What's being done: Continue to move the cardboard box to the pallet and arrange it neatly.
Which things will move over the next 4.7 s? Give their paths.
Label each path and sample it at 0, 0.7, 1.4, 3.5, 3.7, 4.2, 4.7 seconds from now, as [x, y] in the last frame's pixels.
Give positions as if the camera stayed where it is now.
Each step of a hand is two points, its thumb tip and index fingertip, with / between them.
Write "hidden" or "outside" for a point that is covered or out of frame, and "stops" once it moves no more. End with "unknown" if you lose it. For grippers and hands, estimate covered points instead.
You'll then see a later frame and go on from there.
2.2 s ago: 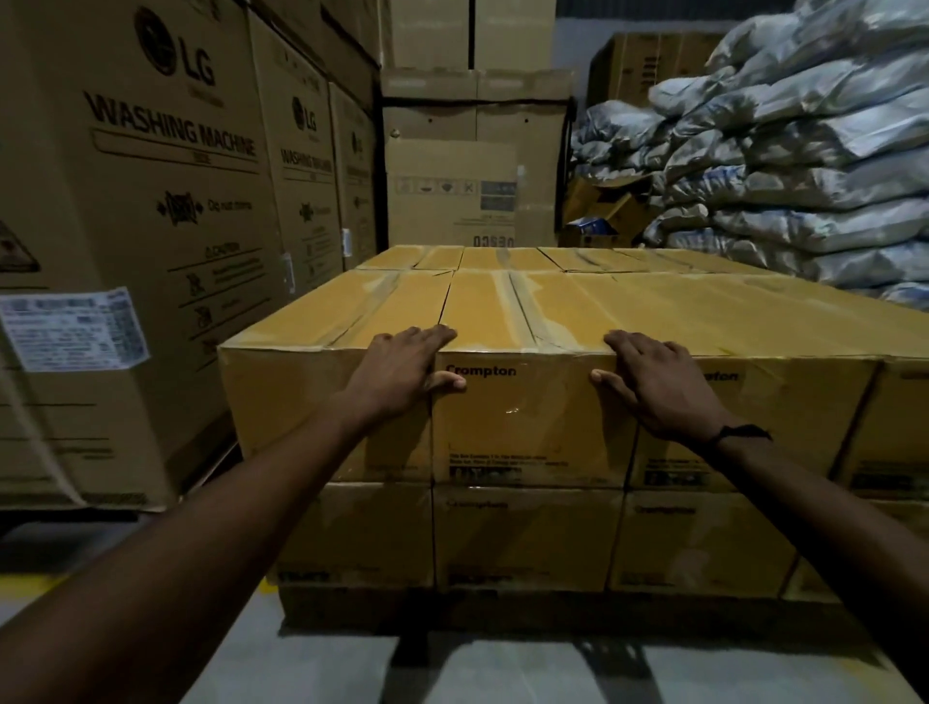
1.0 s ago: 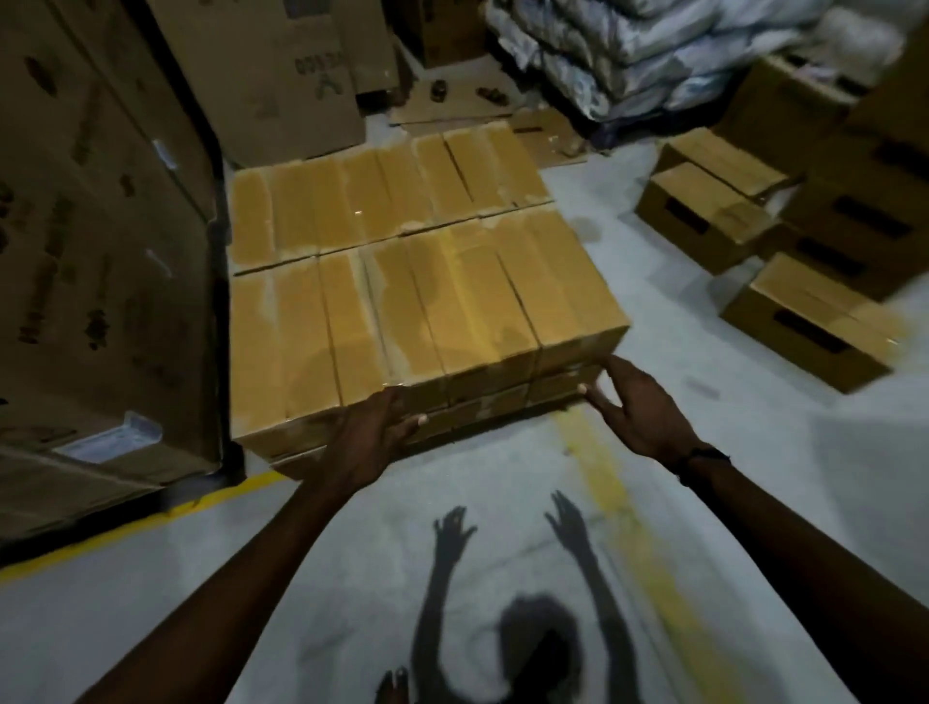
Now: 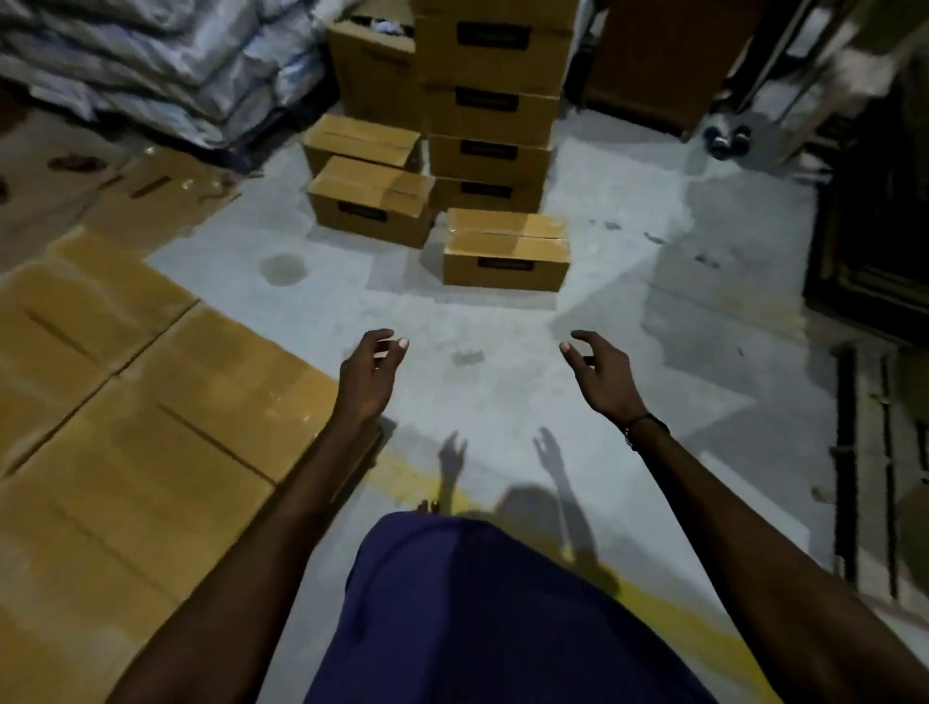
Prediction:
taped brown cardboard box: [505, 250] [505, 250] [505, 250] [490, 223] [471, 196] [391, 111] [271, 61]
left hand: [404, 344]/[399, 339] [519, 163]/[511, 170] [530, 127]/[518, 136] [522, 204]/[486, 212] [510, 177]/[468, 180] [440, 86]/[383, 68] [319, 35]/[248, 12]
right hand: [565, 346]/[571, 338] [629, 164]/[631, 160] [591, 102]/[581, 93] [524, 198]/[484, 187] [513, 163]/[468, 149] [451, 69]/[391, 37] [333, 21]/outside

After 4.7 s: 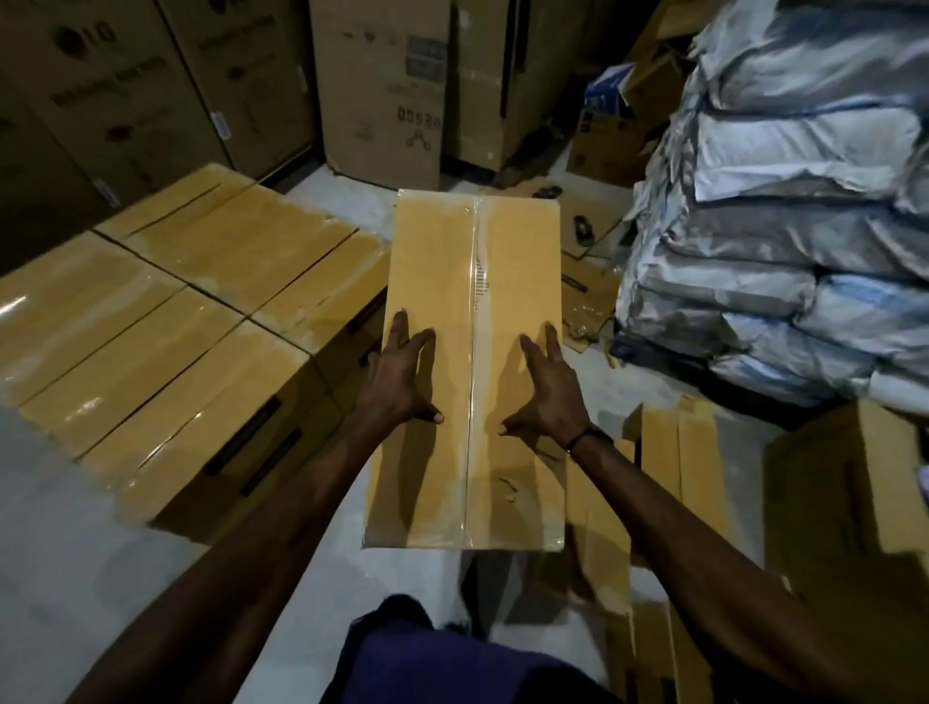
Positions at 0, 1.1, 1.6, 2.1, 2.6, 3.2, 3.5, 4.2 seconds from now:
taped brown cardboard box: [472, 366] [480, 136] [450, 89] [382, 64] [313, 52] [220, 59] [177, 78] [141, 136]
left hand: [447, 427]/[428, 330] [471, 151]/[451, 106] [455, 101]/[421, 68] [395, 71]/[354, 45] [334, 56]/[289, 42] [248, 55]/[202, 58] [203, 69]/[161, 78] [165, 117]/[139, 136]
right hand: [491, 443]/[524, 339] [495, 153]/[508, 104] [477, 98]/[468, 56] [413, 65]/[389, 31] [343, 48]/[304, 23] [246, 49]/[194, 35] [196, 62]/[143, 57] [158, 115]/[110, 126]

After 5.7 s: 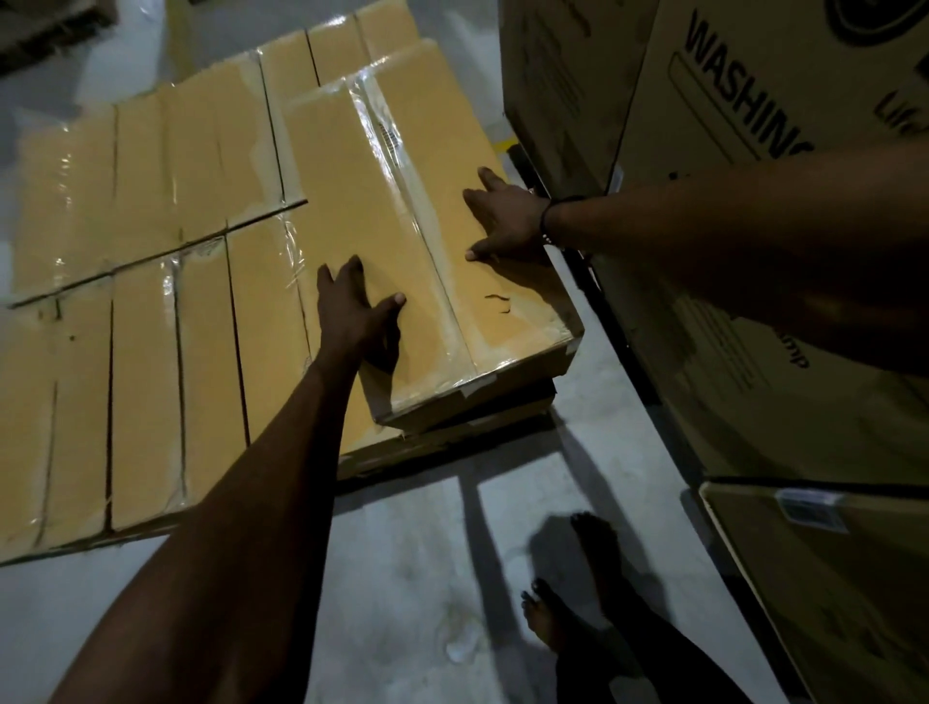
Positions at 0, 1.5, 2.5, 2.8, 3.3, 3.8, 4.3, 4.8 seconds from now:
left hand: [403, 295]/[352, 260] [393, 308]/[350, 267] [395, 338]/[346, 302] [397, 342]/[350, 306] [260, 371]/[230, 351] outside outside outside
right hand: [468, 254]/[471, 185] [472, 273]/[480, 222] [493, 335]/[509, 270] [498, 334]/[503, 264] [425, 300]/[420, 263] [32, 471]/[21, 434] outside outside

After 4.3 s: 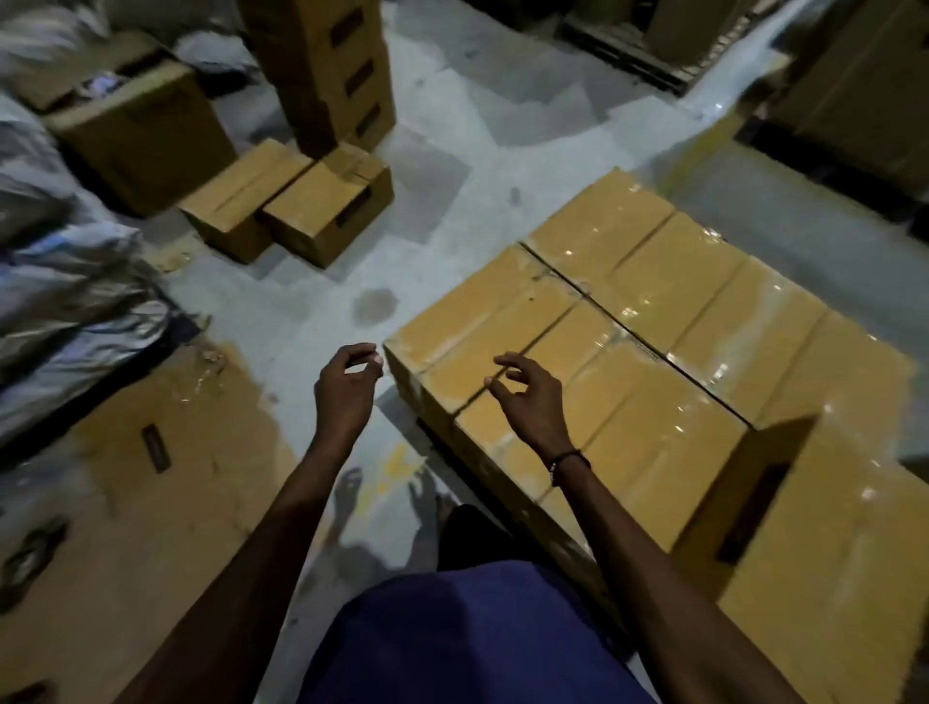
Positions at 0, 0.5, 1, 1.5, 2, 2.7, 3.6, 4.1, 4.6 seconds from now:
taped brown cardboard box with slit flap: [330, 203] [330, 203] [330, 203] [330, 203] [330, 203] [339, 200] [330, 168] [319, 52] [318, 34]
left hand: [378, 359]/[378, 350] [234, 210]/[237, 208] [160, 123]/[162, 122] [187, 74]/[188, 74] [259, 114]/[256, 107] [312, 192]/[322, 170] [298, 153]/[310, 128] [265, 33]/outside [247, 3]/outside
right hand: [488, 381]/[494, 361] [337, 210]/[339, 196] [262, 132]/[270, 118] [252, 90]/[275, 79] [274, 128]/[315, 120] [318, 202]/[348, 184] [302, 158]/[341, 147] [277, 44]/[326, 20] [256, 27]/outside

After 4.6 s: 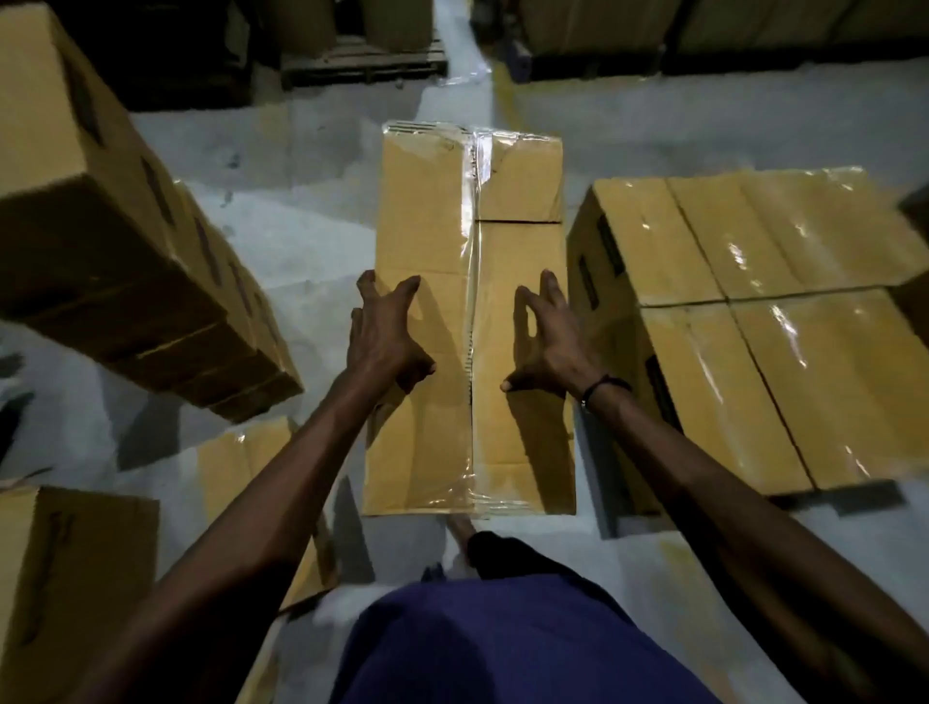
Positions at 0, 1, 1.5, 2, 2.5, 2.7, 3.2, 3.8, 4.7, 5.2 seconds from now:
taped brown cardboard box with slit flap: [472, 316] outside outside outside outside outside outside outside outside outside
left hand: [440, 372]/[412, 277] outside outside outside outside outside outside outside outside outside
right hand: [492, 389]/[525, 285] outside outside outside outside outside outside outside outside outside

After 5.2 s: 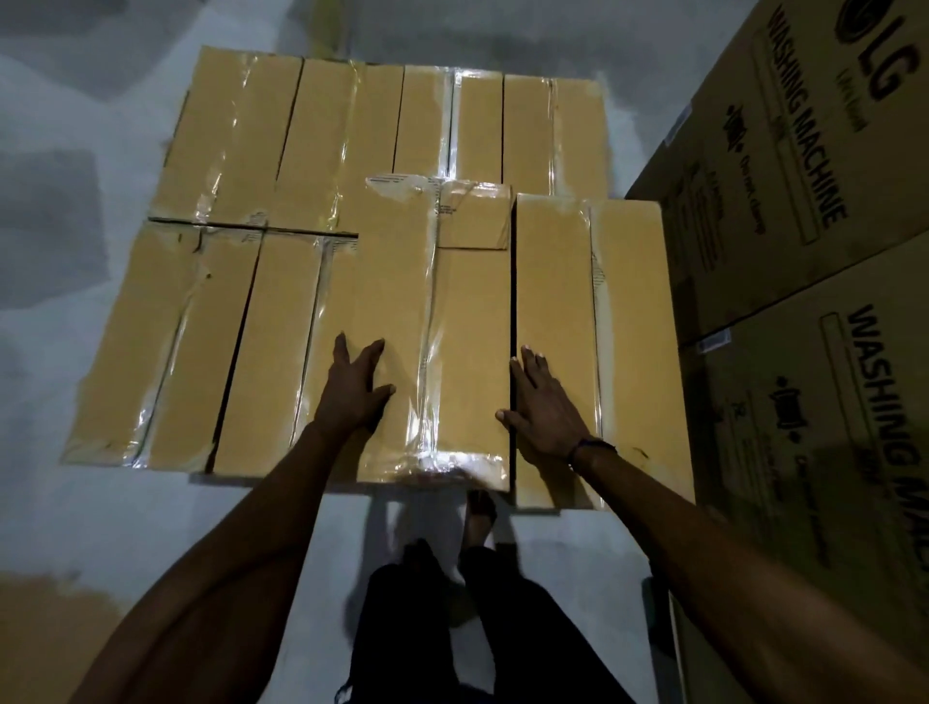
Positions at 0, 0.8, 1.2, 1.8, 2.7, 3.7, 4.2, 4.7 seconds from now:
taped brown cardboard box with slit flap: [433, 327] [428, 345] [428, 348] [431, 345] [426, 330] [423, 336] [423, 343] [430, 338]
left hand: [394, 395]/[377, 342] [399, 448]/[367, 383] [396, 456]/[367, 389] [387, 459]/[366, 392] [388, 327]/[346, 291] [376, 335]/[343, 298] stops
right hand: [499, 412]/[517, 358] [507, 519]/[510, 422] [508, 517]/[507, 432] [509, 516]/[505, 440] [476, 372]/[507, 330] [429, 404]/[473, 348] [439, 415]/[482, 357] [517, 387]/[526, 350]

